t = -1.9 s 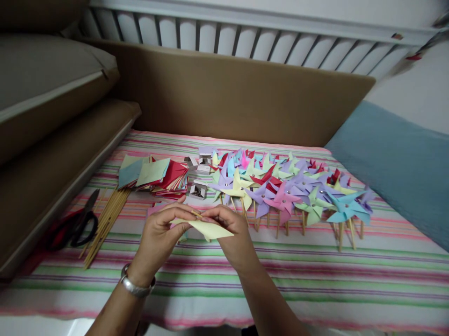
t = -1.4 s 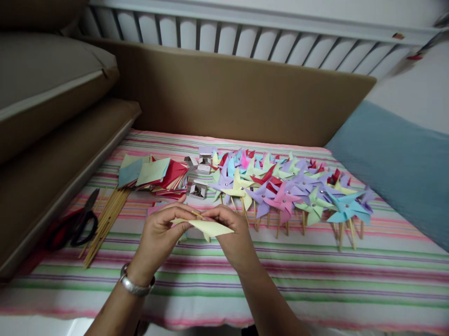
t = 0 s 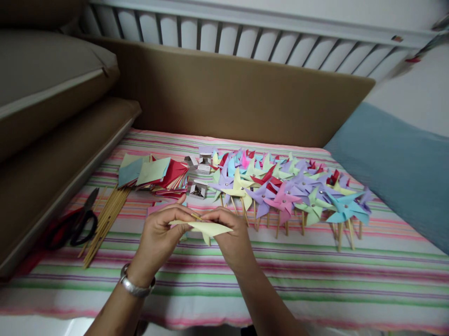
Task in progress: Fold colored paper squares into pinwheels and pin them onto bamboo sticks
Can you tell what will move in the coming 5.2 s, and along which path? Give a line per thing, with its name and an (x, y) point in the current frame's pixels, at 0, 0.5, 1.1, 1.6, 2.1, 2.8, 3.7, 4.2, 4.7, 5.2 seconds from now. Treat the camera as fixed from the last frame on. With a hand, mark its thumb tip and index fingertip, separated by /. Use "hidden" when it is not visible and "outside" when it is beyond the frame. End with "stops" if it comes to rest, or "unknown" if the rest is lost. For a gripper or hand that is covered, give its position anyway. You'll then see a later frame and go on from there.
yellow paper pinwheel on bamboo stick: (206, 228) (204, 226) (204, 226) (200, 219) (184, 207) (317, 205) (308, 206) stops
pink paper square / pinwheel: (160, 206) (160, 206) (160, 206) (160, 206) (160, 206) (160, 206) (160, 206) (160, 206) (135, 233) (147, 220)
left hand: (195, 221)/(197, 225) (194, 220)/(196, 223) (193, 219)/(193, 222) (192, 219)/(189, 217) unknown
right hand: (205, 223)/(200, 221) (203, 222)/(198, 220) (203, 222)/(198, 219) (204, 221)/(196, 216) (213, 235)/(212, 232) (313, 249)/(307, 250) (293, 257)/(293, 248) (190, 216)/(188, 213) (166, 242)/(163, 220) (178, 223)/(174, 220)

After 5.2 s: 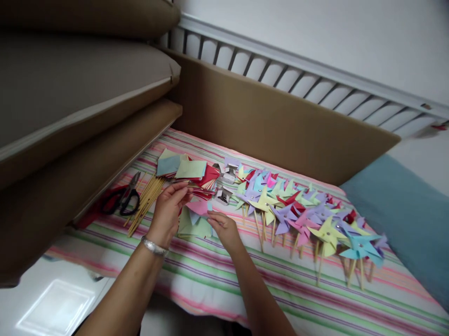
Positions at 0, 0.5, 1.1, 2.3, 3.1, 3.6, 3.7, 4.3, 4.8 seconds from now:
pink paper square / pinwheel: (200, 208) (201, 213) (224, 205) (223, 204) (230, 211) (230, 221) (231, 222) (228, 216) (213, 205)
left hand: (190, 188)/(187, 184) (199, 191)/(196, 187) (216, 199)/(224, 210) (223, 203)/(223, 202) (234, 213)/(233, 208) (231, 223)/(231, 214) (233, 224)/(232, 213) (231, 215)/(230, 213) (217, 204)/(212, 205)
right hand: (208, 219)/(204, 215) (213, 220)/(210, 230) (240, 216)/(233, 208) (228, 219)/(227, 221) (231, 216)/(233, 214) (235, 221)/(237, 201) (234, 223)/(236, 203) (234, 214)/(238, 200) (232, 223)/(225, 217)

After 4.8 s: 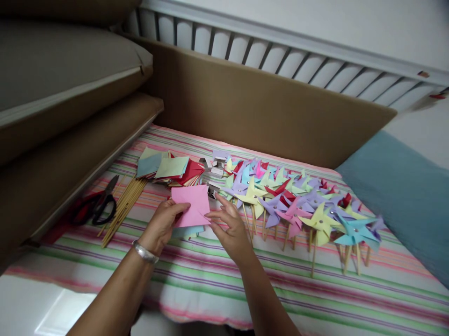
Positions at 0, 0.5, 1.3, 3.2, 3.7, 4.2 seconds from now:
pink paper square / pinwheel: (191, 205) (197, 208) (204, 214) (219, 215) (209, 215) (193, 206)
left hand: (195, 204)/(190, 205) (200, 209)/(198, 207) (209, 218)/(208, 215) (221, 217)/(221, 211) (209, 212)/(209, 209) (196, 204)/(194, 201)
right hand: (213, 222)/(205, 217) (209, 223)/(204, 223) (209, 219)/(209, 222) (221, 212)/(227, 195) (219, 210)/(225, 194) (209, 223)/(203, 218)

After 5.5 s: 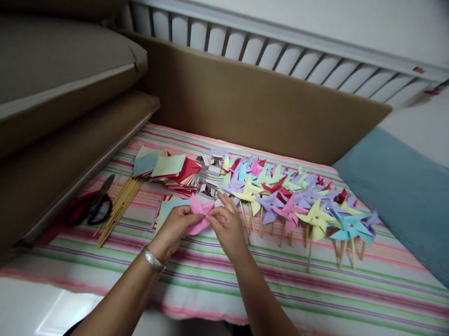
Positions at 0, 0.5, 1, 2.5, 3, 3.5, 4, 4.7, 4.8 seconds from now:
pink paper square / pinwheel: (202, 214) (204, 215) (212, 229) (191, 205) (197, 210) (195, 208) (203, 214) stops
left hand: (208, 216)/(206, 215) (205, 218)/(202, 219) (213, 231)/(211, 234) (192, 203)/(190, 200) (202, 210)/(201, 209) (200, 209)/(199, 206) (208, 215)/(206, 213) stops
right hand: (209, 215)/(208, 217) (213, 214)/(210, 213) (217, 229)/(208, 206) (208, 222)/(200, 213) (206, 220)/(203, 220) (208, 222)/(202, 221) (208, 218)/(208, 219) stops

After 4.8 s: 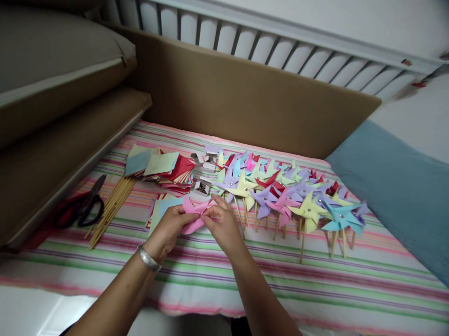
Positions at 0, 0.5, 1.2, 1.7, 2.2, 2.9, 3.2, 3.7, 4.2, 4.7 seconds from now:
pink paper square / pinwheel: (198, 213) (196, 211) (195, 213) (150, 196) (148, 200) (144, 198) (156, 202) (159, 203) (171, 204) (180, 201)
small metal pin: hidden hidden hidden hidden hidden (207, 208) (202, 222) (201, 222) (200, 222) (205, 223)
left hand: (202, 215)/(202, 210) (200, 213)/(199, 210) (201, 215)/(201, 213) (158, 199)/(150, 199) (150, 201)/(147, 201) (150, 201)/(142, 202) (160, 204)/(151, 208) (165, 203)/(158, 207) (175, 203)/(167, 207) (185, 202)/(177, 204)
right hand: (203, 216)/(203, 217) (204, 214)/(205, 212) (198, 216)/(201, 219) (206, 196)/(201, 195) (196, 185)/(201, 184) (209, 207)/(208, 208) (211, 221)/(207, 219) (203, 223)/(200, 224) (204, 220)/(200, 222) (207, 222)/(201, 220)

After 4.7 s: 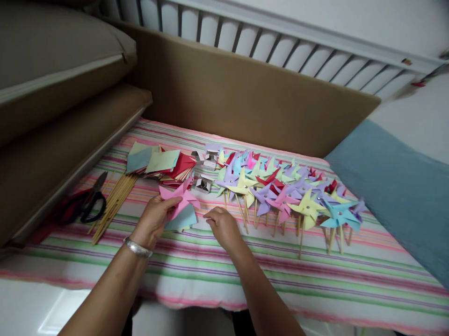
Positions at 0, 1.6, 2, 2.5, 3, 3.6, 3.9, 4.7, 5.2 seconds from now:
pink paper square / pinwheel: (182, 198) hidden (177, 196) (182, 199) (185, 197) (199, 205) stops
small metal pin: (206, 219) hidden hidden hidden (205, 203) (204, 206) stops
right hand: (208, 219)/(202, 217) (207, 207)/(203, 206) (209, 209)/(203, 208) (209, 207)/(204, 206) (213, 205)/(207, 206) (207, 207)/(204, 208) (207, 206)/(205, 207) stops

